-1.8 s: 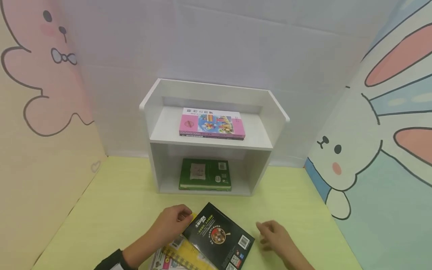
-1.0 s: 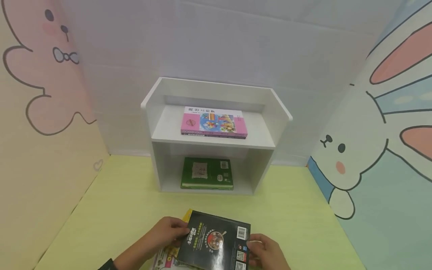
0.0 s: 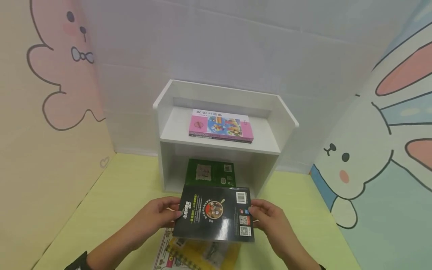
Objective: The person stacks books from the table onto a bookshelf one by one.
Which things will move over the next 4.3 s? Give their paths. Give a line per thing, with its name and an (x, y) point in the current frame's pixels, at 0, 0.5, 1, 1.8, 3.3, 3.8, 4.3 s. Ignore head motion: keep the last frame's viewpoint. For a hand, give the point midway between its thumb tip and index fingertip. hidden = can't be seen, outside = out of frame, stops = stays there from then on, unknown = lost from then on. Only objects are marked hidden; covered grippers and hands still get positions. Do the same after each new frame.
black paperback book: (215, 212) (215, 178) (217, 163) (214, 168) stops
left hand: (183, 207) (186, 176) (191, 160) (190, 165) (185, 175) (180, 222) (183, 231)
right hand: (248, 205) (245, 174) (241, 160) (235, 167) (237, 177) (242, 232) (236, 247)

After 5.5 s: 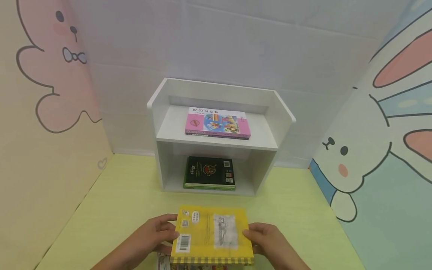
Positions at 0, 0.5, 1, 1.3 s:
yellow spiral-pattern book: (212, 233) (215, 213) (214, 192) (216, 177)
left hand: (178, 226) (181, 210) (179, 189) (180, 173)
right hand: (241, 231) (246, 210) (249, 191) (250, 178)

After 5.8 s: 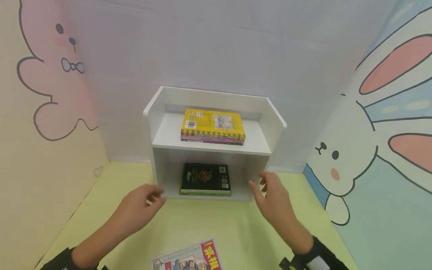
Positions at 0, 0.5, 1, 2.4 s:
white and pink cartoon book: (188, 263) (193, 264) (194, 258) (200, 226)
left hand: (165, 194) (163, 257) (167, 245) (167, 213)
right hand: (252, 180) (221, 254) (225, 252) (237, 219)

